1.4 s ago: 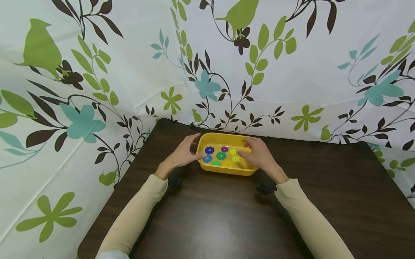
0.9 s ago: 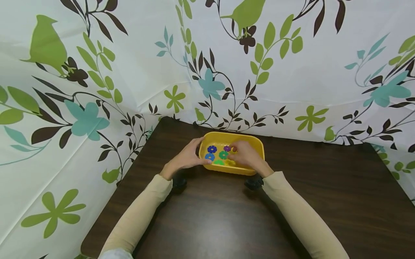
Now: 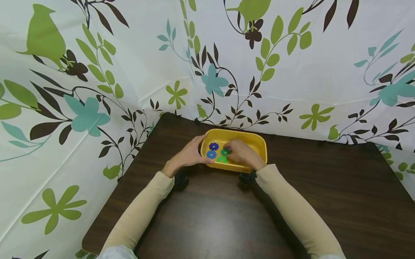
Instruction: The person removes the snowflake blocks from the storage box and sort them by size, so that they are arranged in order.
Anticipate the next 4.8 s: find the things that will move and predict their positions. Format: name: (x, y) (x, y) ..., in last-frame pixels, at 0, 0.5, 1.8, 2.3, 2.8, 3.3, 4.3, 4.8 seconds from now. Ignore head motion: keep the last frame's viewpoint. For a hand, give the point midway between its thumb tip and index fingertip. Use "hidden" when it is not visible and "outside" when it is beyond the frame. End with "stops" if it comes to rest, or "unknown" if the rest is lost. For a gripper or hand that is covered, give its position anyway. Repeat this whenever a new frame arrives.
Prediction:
dark green snowflake block: (225, 152) (224, 153) (258, 148) (276, 149) (273, 157) (272, 160) stops
right hand: (223, 155) (222, 156) (257, 150) (276, 151) (273, 159) (270, 162) (274, 154) (261, 148)

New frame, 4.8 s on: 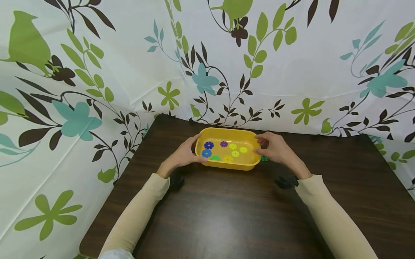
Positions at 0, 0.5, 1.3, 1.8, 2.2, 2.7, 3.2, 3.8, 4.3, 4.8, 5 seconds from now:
yellow snowflake block: (228, 158) (228, 158) (228, 158) (226, 158) (226, 157) (230, 154) (241, 149) (267, 147) (277, 153) (275, 156) (275, 156)
right hand: (254, 145) (232, 154) (226, 161) (225, 160) (223, 160) (228, 155) (239, 152) (268, 150) (278, 156) (275, 159) (276, 158)

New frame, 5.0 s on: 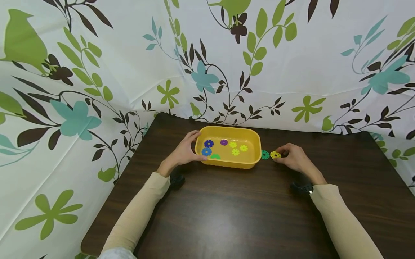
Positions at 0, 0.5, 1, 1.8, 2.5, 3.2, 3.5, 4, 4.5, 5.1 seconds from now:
light green snowflake block: (215, 157) (215, 157) (215, 157) (215, 157) (214, 157) (215, 155) (219, 152) (232, 146) (250, 145) (273, 147)
right hand: (276, 157) (275, 152) (250, 146) (217, 155) (211, 158) (213, 158) (216, 154) (231, 149) (251, 147) (275, 149)

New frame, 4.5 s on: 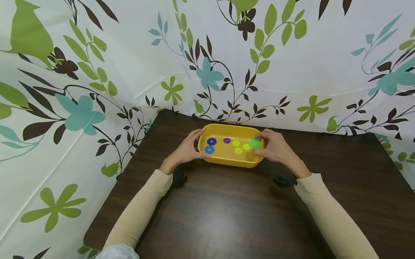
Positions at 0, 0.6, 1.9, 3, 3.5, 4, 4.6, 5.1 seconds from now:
light green snowflake block: (254, 144) (277, 147) (290, 156) stops
right hand: (254, 146) (279, 149) (292, 158) (286, 145) (262, 141) (236, 144) (213, 151) (209, 154)

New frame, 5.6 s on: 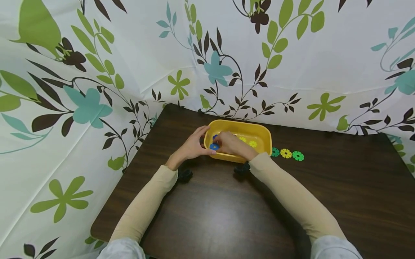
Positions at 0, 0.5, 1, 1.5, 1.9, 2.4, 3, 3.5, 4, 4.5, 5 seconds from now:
light blue snowflake block: (215, 147) (214, 147) (215, 146) (226, 145) (237, 141) (252, 139) (271, 138) (291, 142) (305, 149) (312, 154) (312, 157)
right hand: (212, 151) (212, 151) (212, 149) (223, 147) (235, 143) (250, 140) (271, 140) (291, 144) (306, 151) (313, 156) (313, 158)

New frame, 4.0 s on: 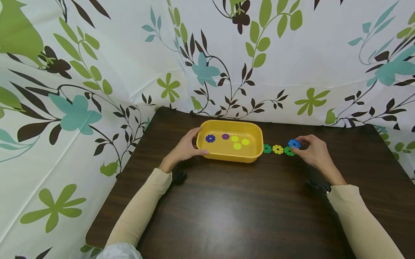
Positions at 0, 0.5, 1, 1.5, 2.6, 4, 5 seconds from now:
light blue snowflake block: (294, 144) (302, 149) stops
right hand: (296, 146) (304, 151) (304, 152) (305, 153) (291, 138) (225, 137) (208, 141)

